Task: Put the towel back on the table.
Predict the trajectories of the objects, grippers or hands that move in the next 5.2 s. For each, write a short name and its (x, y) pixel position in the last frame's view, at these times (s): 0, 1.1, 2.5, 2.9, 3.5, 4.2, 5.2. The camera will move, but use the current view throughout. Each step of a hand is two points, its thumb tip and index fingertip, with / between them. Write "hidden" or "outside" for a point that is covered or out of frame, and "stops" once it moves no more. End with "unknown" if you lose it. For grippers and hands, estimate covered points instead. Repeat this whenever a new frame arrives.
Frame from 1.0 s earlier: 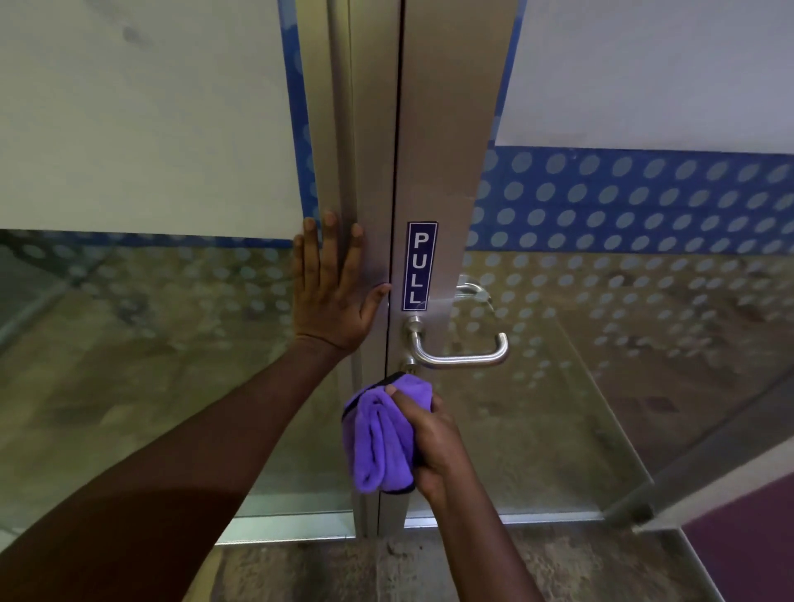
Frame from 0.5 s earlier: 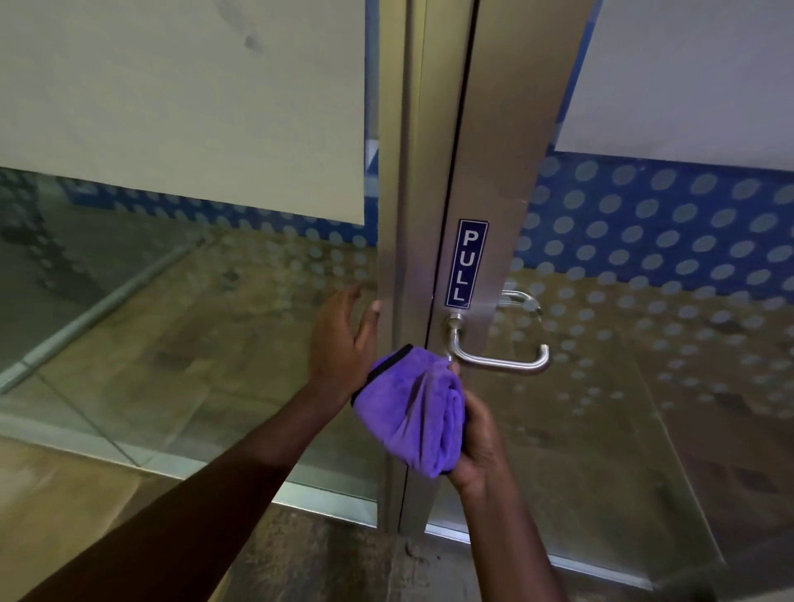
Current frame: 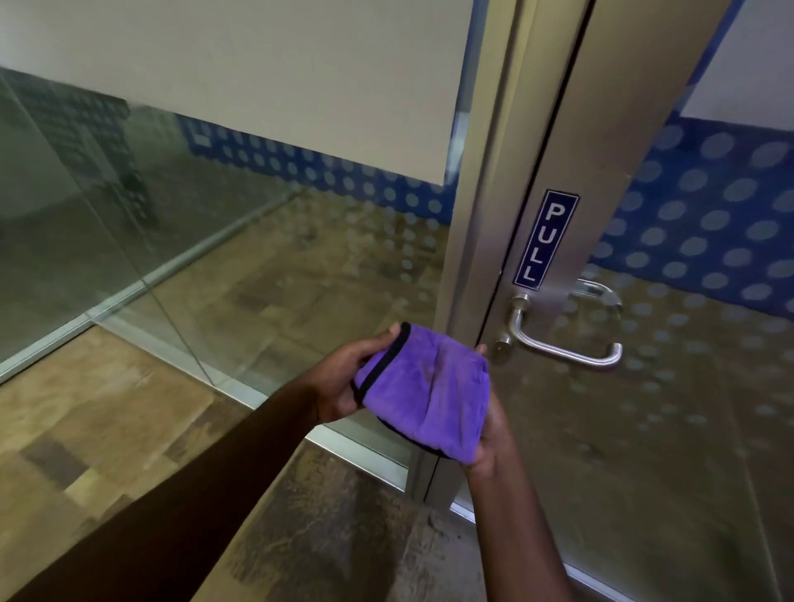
purple towel with black trim: (426, 391) outside hidden hidden hidden hidden hidden
left hand: (401, 333)/(424, 355) outside unknown
right hand: (466, 348)/(415, 353) outside unknown

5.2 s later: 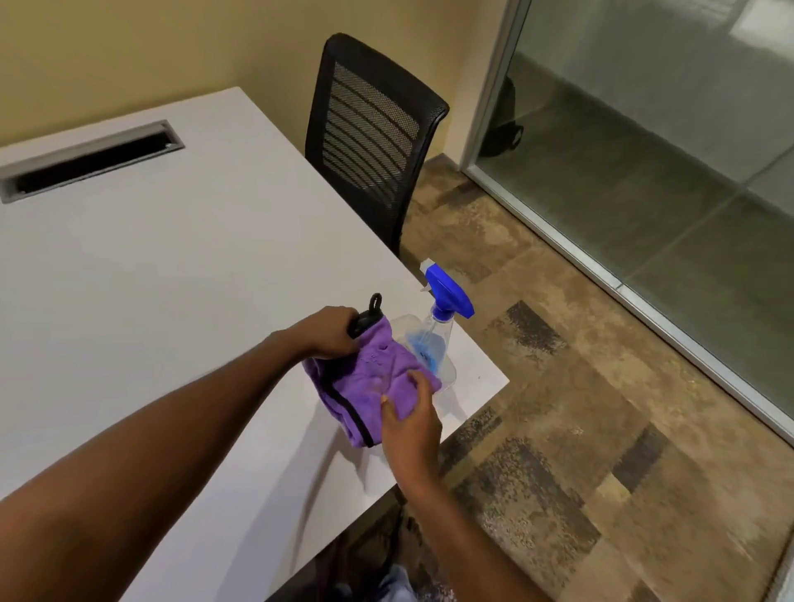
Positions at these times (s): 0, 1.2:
left hand: (358, 342)/(354, 336) (374, 357)/(367, 334)
right hand: (381, 393)/(408, 371) (367, 399)/(393, 379)

